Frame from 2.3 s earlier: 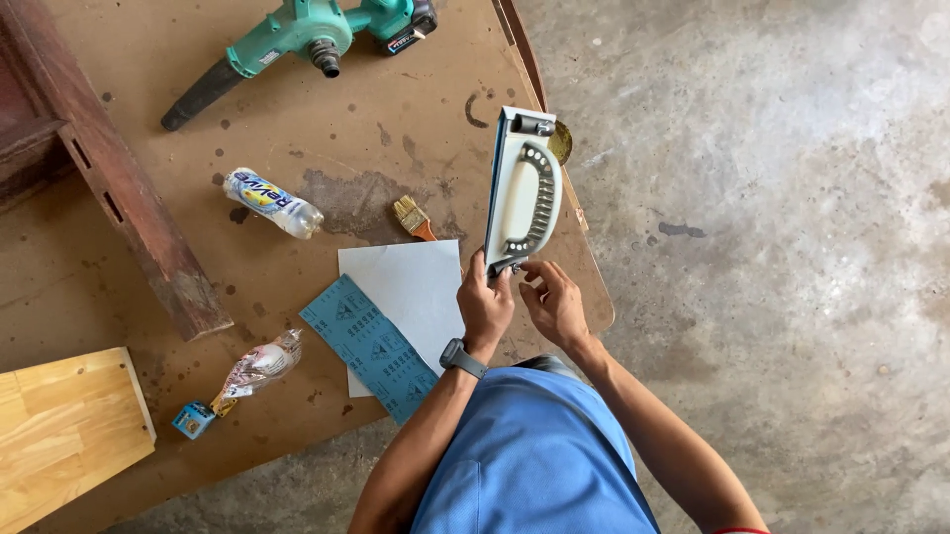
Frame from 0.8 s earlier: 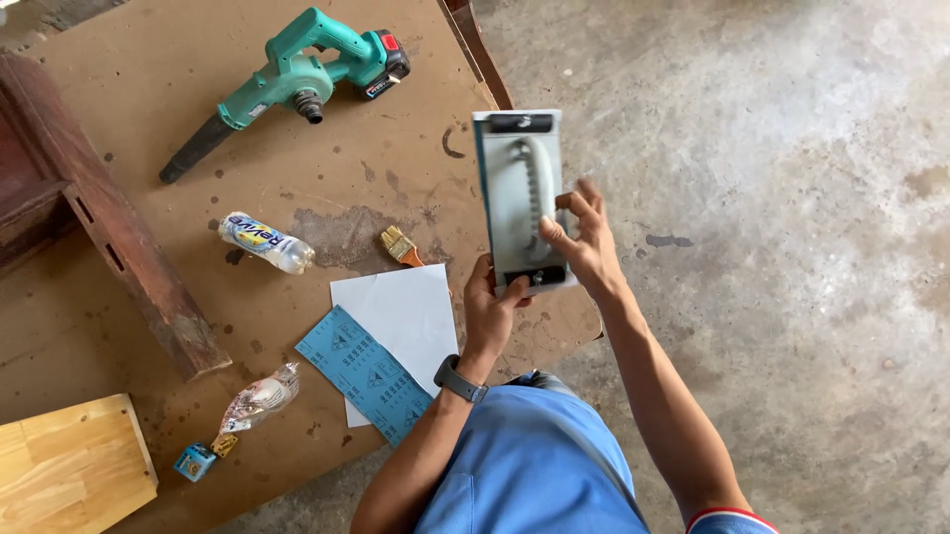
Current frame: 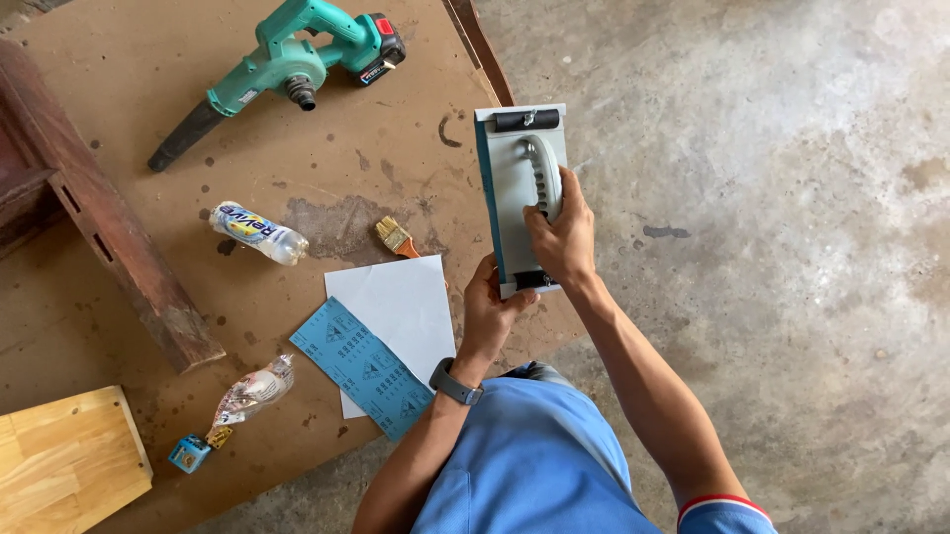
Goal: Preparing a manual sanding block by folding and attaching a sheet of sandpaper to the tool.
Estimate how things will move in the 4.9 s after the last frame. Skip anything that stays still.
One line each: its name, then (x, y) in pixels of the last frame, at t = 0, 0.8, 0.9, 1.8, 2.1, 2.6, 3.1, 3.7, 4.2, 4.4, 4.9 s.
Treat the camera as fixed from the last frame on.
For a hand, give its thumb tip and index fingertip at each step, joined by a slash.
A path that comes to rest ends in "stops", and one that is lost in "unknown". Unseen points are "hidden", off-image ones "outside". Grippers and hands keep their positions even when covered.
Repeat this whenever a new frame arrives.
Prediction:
grey hand sanding block with sandpaper: (524, 199) (535, 166) (529, 168) (505, 167) (501, 174) (498, 233) (479, 268) stops
left hand: (533, 287)/(520, 253) (492, 250)/(496, 219) (501, 254)/(488, 219) (442, 231)/(444, 209) (434, 225)/(437, 199) (436, 229)/(441, 222) (434, 264)/(433, 245) (429, 267)/(436, 243) (440, 274)/(442, 240) (436, 268)/(443, 235) (438, 256)/(442, 239)
right hand: (529, 211)/(545, 170) (527, 142)/(568, 105) (528, 135)/(542, 110) (489, 197)/(489, 172) (495, 190)/(501, 173) (494, 245)/(498, 233) (479, 284)/(486, 271) (451, 276)/(452, 258) (452, 260)/(457, 272) (445, 280)/(455, 234) (451, 296)/(458, 240)

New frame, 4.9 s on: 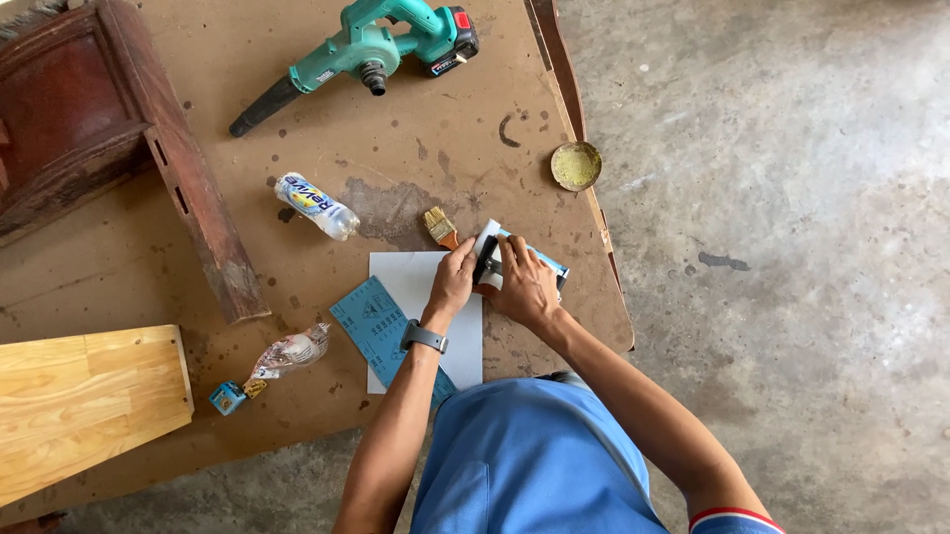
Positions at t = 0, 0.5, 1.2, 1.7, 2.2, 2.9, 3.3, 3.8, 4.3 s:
left hand: (475, 251)/(482, 235) (479, 262)/(485, 240) (483, 267)/(483, 247) (484, 270)/(482, 260) (497, 272)/(496, 258) (503, 273)/(503, 256) (507, 270)/(507, 254) (512, 269)/(511, 252) (517, 259)/(514, 246)
right hand: (482, 293)/(498, 238) (478, 292)/(493, 239) (480, 294)/(496, 236) (483, 260)/(496, 266) (504, 277)/(502, 261) (543, 290)/(521, 256) (545, 290)/(523, 254) (547, 290)/(525, 257) (556, 276)/(531, 244)

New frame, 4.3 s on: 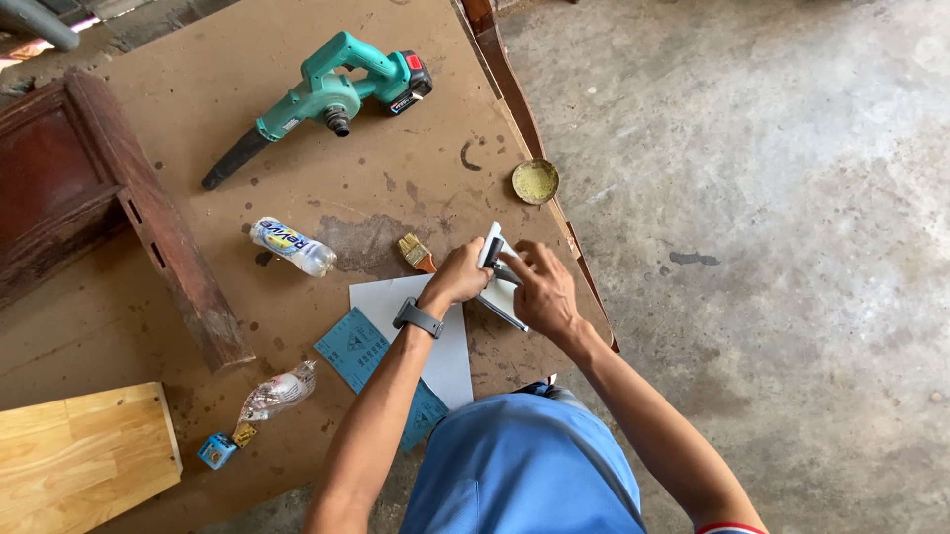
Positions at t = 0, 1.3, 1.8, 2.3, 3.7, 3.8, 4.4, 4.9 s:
grey hand sanding block with sandpaper: (503, 279) (509, 272) (525, 220) (531, 209) (552, 200) (556, 196) (533, 261) (554, 200)
left hand: (491, 272)/(487, 261) (490, 244)/(494, 240) (500, 172)/(502, 164) (490, 145)/(496, 138) (527, 109)/(526, 87) (541, 96)/(528, 79) (514, 80)/(526, 145) (515, 197)/(531, 122)
right hand: (530, 284)/(501, 257) (501, 239)/(506, 236) (503, 157)/(505, 155) (514, 130)/(509, 137) (531, 126)/(527, 81) (538, 124)/(534, 83) (533, 177)/(523, 148) (582, 129)/(583, 112)

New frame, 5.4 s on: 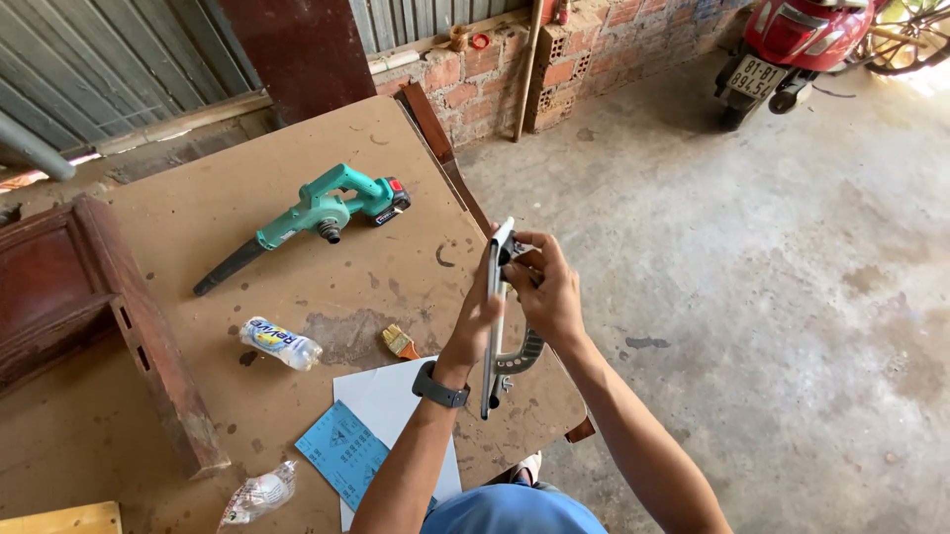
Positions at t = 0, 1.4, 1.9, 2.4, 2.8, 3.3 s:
grey hand sanding block with sandpaper: (500, 319) (478, 296) (506, 294) (620, 360) (730, 449) outside
left hand: (498, 289)/(495, 224) (498, 316)/(525, 267) (497, 317)/(509, 261) (602, 411)/(615, 307) (683, 487)/(749, 428) outside
right hand: (507, 268)/(517, 239) (521, 277)/(505, 283) (525, 294)/(518, 289) (680, 324)/(664, 326) (789, 418)/(768, 424) outside

